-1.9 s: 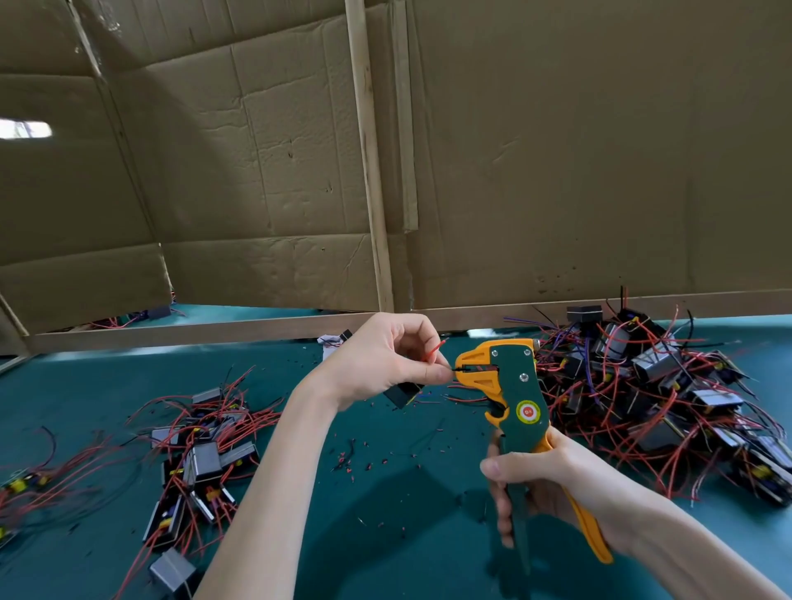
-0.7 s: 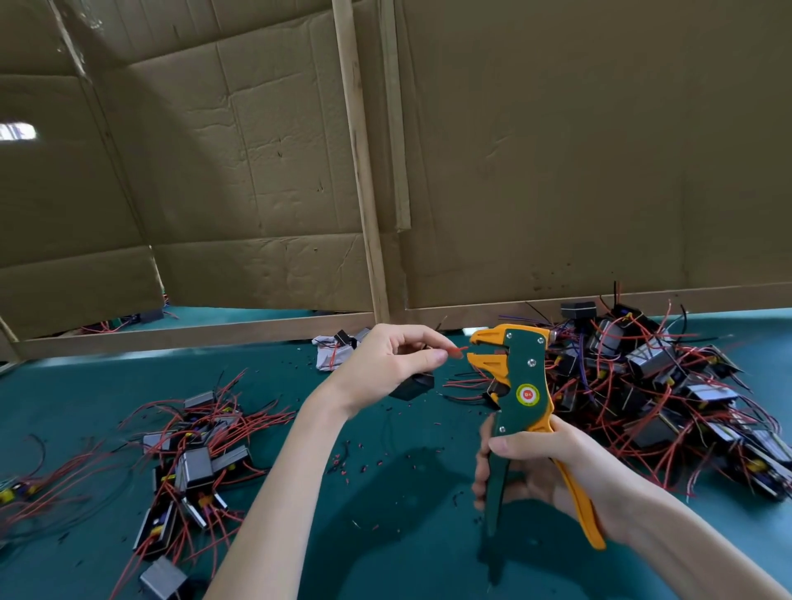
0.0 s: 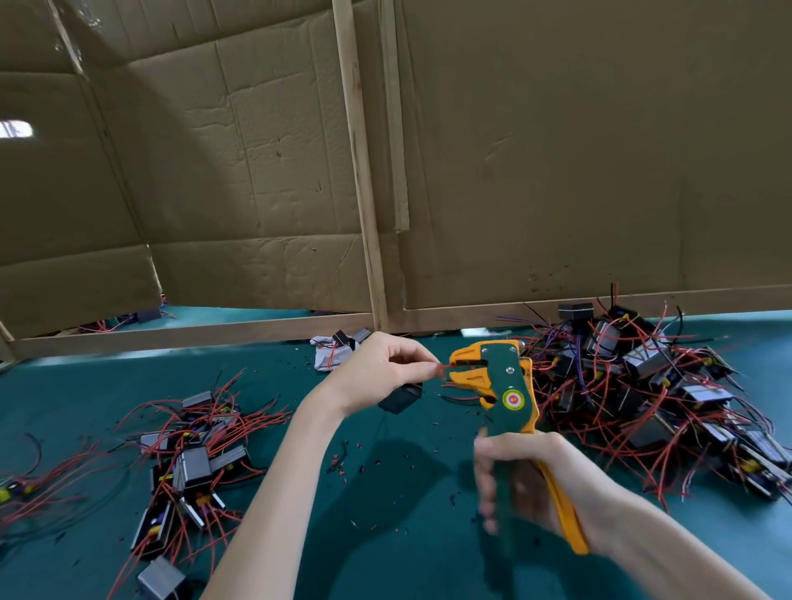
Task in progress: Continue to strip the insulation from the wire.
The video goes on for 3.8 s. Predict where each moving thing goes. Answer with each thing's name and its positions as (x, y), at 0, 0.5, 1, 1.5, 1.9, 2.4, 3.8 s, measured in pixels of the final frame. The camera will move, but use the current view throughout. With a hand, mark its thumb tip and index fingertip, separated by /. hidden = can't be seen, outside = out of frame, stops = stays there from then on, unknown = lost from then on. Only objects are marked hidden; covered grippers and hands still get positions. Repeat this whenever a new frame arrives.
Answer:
small pile of wired modules: (191, 473) (191, 473) (191, 473) (206, 481) (235, 486) (250, 486) (262, 458)
left hand: (437, 366)/(443, 377) (565, 285)/(579, 276) (323, 361)/(314, 340) (268, 404)/(259, 391) (320, 395)/(313, 357) (257, 524)/(239, 451) (383, 440)/(383, 432)
right hand: (465, 471)/(479, 481) (472, 490)/(461, 467) (478, 459)/(473, 450) (479, 450)/(477, 445) (481, 455)/(478, 450) (472, 460)/(467, 454) (475, 460)/(472, 455)

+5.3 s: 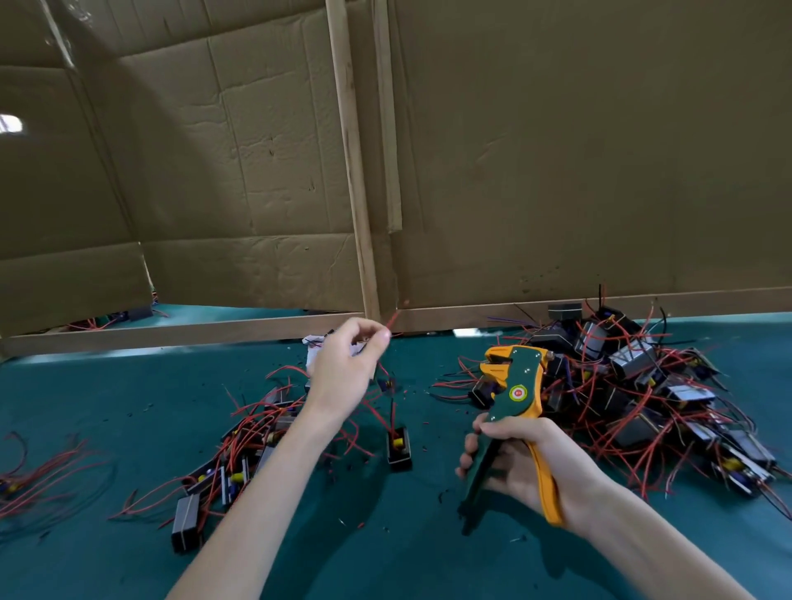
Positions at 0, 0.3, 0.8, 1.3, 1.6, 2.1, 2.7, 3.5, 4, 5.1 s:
green and yellow wire stripper: (515, 407) (519, 402) (506, 415) (510, 417) (511, 416) (518, 400) (526, 395) (512, 411) (519, 413) (476, 435)
black module with red wires: (371, 386) (362, 371) (397, 410) (394, 418) (387, 432) (396, 428) (407, 422) (401, 422) (402, 423) (569, 278)
left hand: (385, 330)/(391, 335) (354, 305)/(366, 295) (442, 346)/(446, 351) (442, 355)/(443, 361) (434, 357)/(430, 378) (396, 334)/(403, 352) (436, 335)/(457, 344) (443, 339)/(447, 341) (441, 344)/(450, 347) (560, 276)/(575, 249)
right hand: (477, 436)/(469, 431) (478, 430)/(470, 424) (457, 462)/(458, 454) (454, 454)/(470, 463) (446, 442)/(485, 472) (475, 431)/(465, 429) (472, 425)/(467, 424) (461, 449)/(461, 447) (461, 445)/(474, 465) (445, 487)/(442, 487)

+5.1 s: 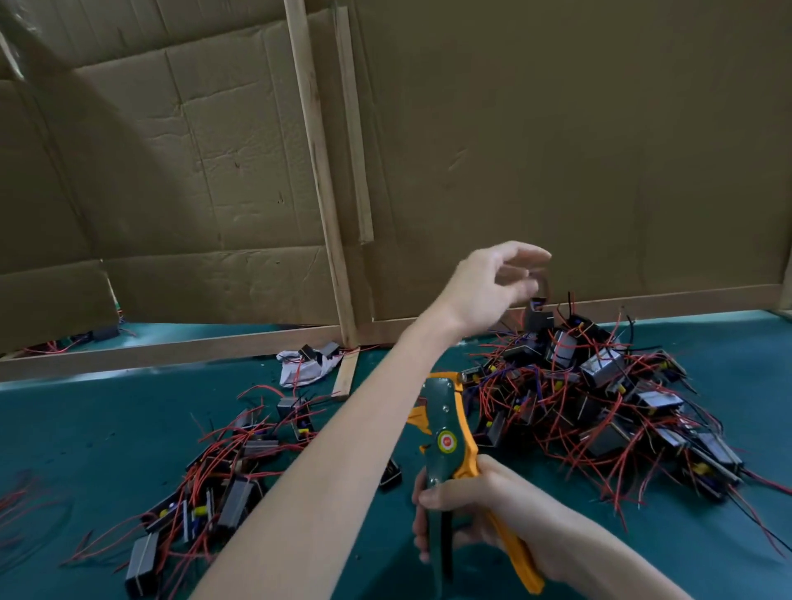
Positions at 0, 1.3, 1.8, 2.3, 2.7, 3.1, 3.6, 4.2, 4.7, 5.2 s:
green and yellow wire stripper: (447, 456) (480, 427) (484, 423) (478, 426) (479, 431) (478, 441) (488, 423) (472, 439) (473, 445) (469, 440)
black module with red wires: (390, 475) (377, 416) (374, 410) (384, 415) (378, 421) (363, 425) (385, 423) (351, 418) (350, 429) (436, 301)
left hand: (528, 287)/(541, 260) (395, 367)/(390, 362) (390, 359)/(387, 356) (393, 360)/(405, 355) (412, 369)/(415, 377) (405, 379)/(402, 389) (407, 376)/(423, 391) (400, 370)/(408, 378) (396, 380)/(400, 389) (439, 264)/(444, 263)
right hand: (416, 514)/(413, 513) (439, 473)/(425, 463) (440, 467)/(428, 457) (435, 472)/(424, 462) (437, 476)/(428, 476) (428, 487)/(437, 488) (433, 464)/(433, 460) (419, 494)/(426, 487) (405, 484)/(454, 508) (425, 508)/(422, 479)

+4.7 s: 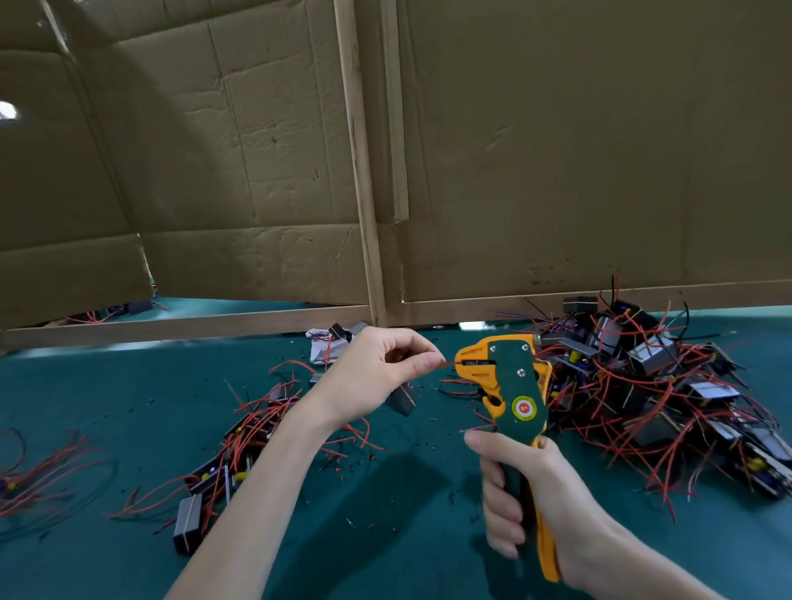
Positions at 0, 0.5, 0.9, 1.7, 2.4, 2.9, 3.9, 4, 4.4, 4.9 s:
black module with red wires: (401, 401) (491, 275) hidden hidden hidden hidden hidden hidden hidden hidden
black module with red wires: hidden hidden hidden hidden (342, 394) (370, 403) (424, 367) (425, 370) (412, 374) (420, 369)
left hand: (440, 357)/(443, 366) (490, 239)/(496, 238) (539, 348)/(566, 341) (313, 393)/(328, 375) (309, 391)/(327, 359) (348, 380)/(357, 367) (457, 335)/(462, 330) (462, 340)/(465, 340) (457, 348)/(460, 352) (434, 314)/(451, 342)
right hand: (453, 460)/(501, 486) (469, 485)/(464, 456) (488, 454)/(473, 437) (480, 456)/(472, 447) (481, 456)/(471, 443) (482, 455)/(469, 443) (479, 456)/(469, 447) (479, 457)/(468, 449) (476, 456)/(478, 456) (473, 454)/(494, 478)

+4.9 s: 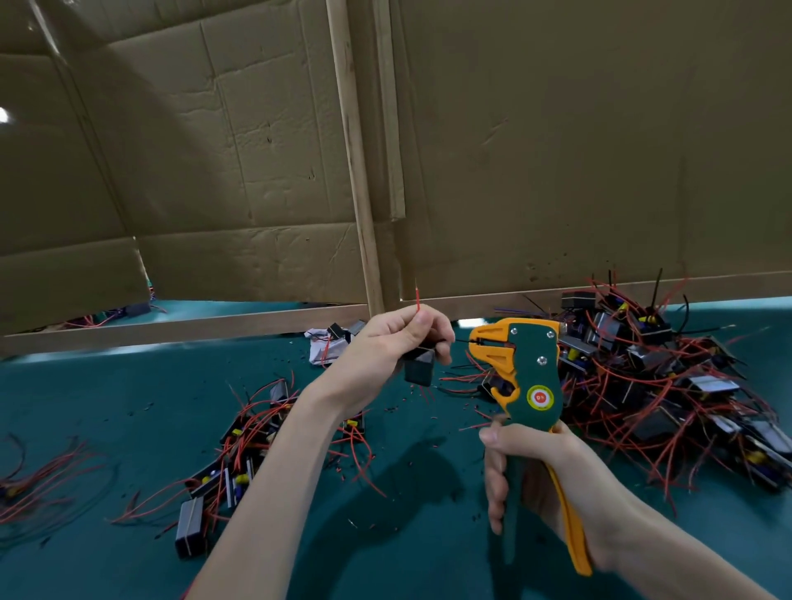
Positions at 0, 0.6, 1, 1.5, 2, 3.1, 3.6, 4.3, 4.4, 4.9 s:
green and yellow wire stripper: (537, 413) (532, 403) (528, 404) (525, 411) (528, 422) (520, 414) (519, 414) (523, 405) (522, 404) (521, 411)
black module with red wires: hidden hidden hidden hidden hidden hidden (369, 411) (421, 392) (408, 398) (409, 404)
left hand: (432, 312)/(450, 340) (455, 348)/(465, 337) (461, 351)/(467, 348) (456, 355)/(464, 354) (456, 364)/(462, 368) (461, 343)/(488, 337) (379, 387)/(375, 397) (428, 349)/(432, 339) (430, 350)/(436, 339) (456, 355)/(457, 362)
right hand: (474, 451)/(496, 475) (483, 448)/(476, 444) (488, 451)/(478, 446) (482, 454)/(477, 453) (470, 463)/(506, 479) (484, 447)/(471, 450) (484, 446)/(472, 449) (489, 442)/(470, 444) (486, 443)/(470, 446) (480, 454)/(467, 453)

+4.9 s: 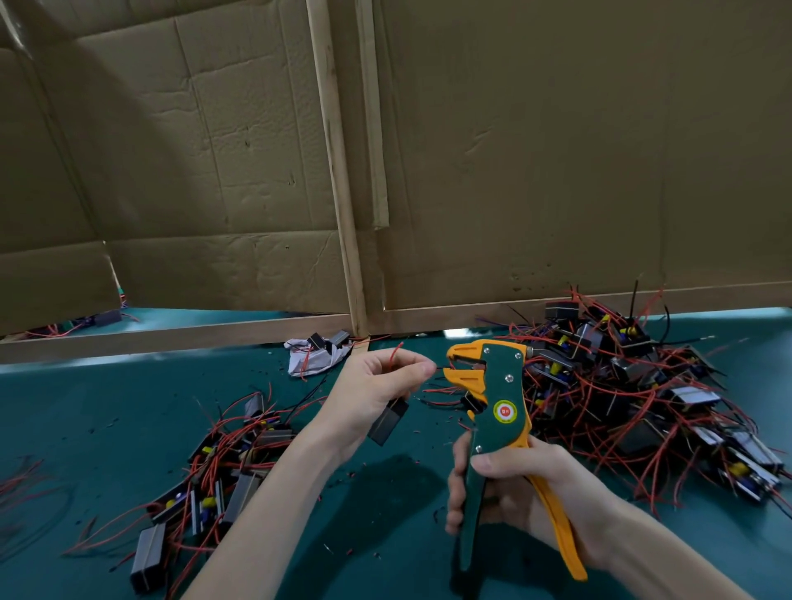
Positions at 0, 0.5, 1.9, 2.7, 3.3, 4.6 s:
green and yellow wire stripper: (504, 428) (510, 434) (504, 435) (480, 436) (495, 416) (506, 405)
black module with red wires: (387, 422) (386, 426) (373, 414) (403, 352) (567, 312) (567, 312)
left hand: (437, 369)/(438, 376) (437, 373)/(433, 377) (430, 369)/(434, 381) (412, 301)/(424, 301) (396, 349)/(423, 347) (396, 329)/(389, 319)
right hand: (461, 476)/(448, 473) (452, 469)/(475, 494) (453, 500)/(453, 485) (456, 481)/(442, 468) (477, 420)/(445, 421) (461, 455)/(447, 440)

